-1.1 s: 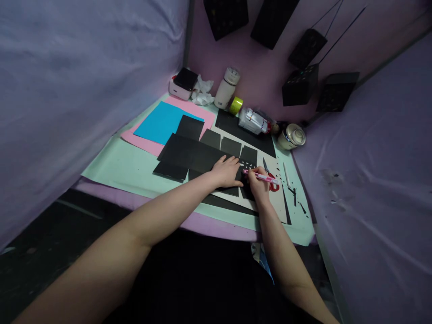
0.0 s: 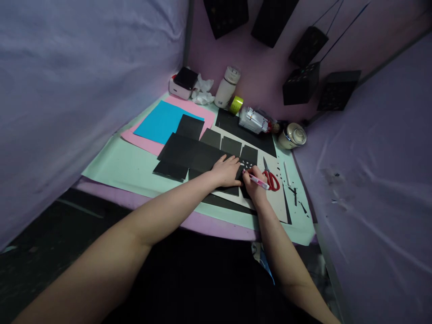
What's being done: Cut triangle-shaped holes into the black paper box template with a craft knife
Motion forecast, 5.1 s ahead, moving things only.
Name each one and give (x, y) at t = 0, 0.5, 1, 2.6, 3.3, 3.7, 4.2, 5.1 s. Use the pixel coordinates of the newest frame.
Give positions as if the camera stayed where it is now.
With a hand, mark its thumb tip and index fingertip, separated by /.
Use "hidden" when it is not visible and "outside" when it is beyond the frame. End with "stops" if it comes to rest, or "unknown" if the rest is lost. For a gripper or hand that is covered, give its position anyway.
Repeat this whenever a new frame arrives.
pink craft knife: (257, 181) (257, 181) (260, 180) (260, 165) (260, 164) (261, 164) (261, 163) (268, 166)
right hand: (246, 172)/(247, 177) (246, 174)/(248, 179) (250, 173)/(251, 177) (250, 171)/(248, 169) (249, 168)/(248, 167) (249, 166)/(249, 167) (249, 166)/(248, 167) (255, 162)/(258, 170)

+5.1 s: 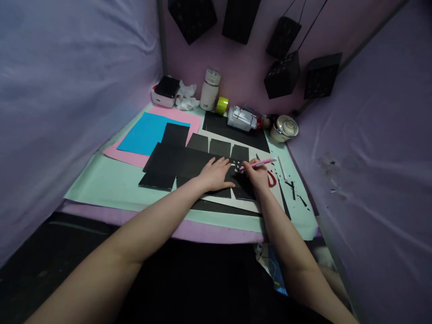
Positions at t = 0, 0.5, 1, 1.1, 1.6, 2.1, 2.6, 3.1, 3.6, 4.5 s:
pink craft knife: (257, 164) (252, 165) (253, 167) (253, 167) (253, 168) (251, 175) (251, 177) (253, 179) (254, 180) (252, 176)
right hand: (243, 162)/(248, 169) (239, 164)/(242, 168) (241, 166)/(241, 167) (242, 166)/(240, 167) (242, 167)/(239, 168) (238, 173)/(237, 172) (239, 173)/(238, 174) (239, 175)/(240, 176) (241, 176)/(241, 177) (238, 173)/(239, 174)

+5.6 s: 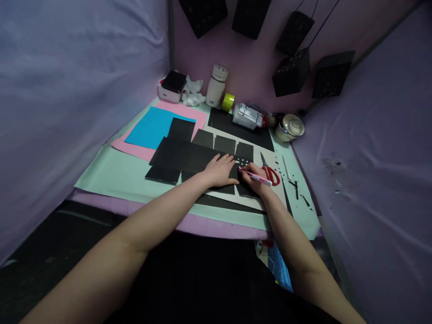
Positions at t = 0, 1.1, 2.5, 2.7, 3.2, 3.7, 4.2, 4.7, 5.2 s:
pink craft knife: (256, 177) (258, 178) (256, 177) (255, 176) (255, 179) (257, 179) (263, 175) (261, 168) (259, 168)
right hand: (242, 172)/(243, 173) (244, 174)/(245, 176) (241, 172)/(242, 173) (240, 172)/(241, 172) (243, 174)/(244, 175) (244, 175)/(245, 176) (248, 169)/(249, 168) (249, 165)/(248, 164) (247, 169)/(249, 170)

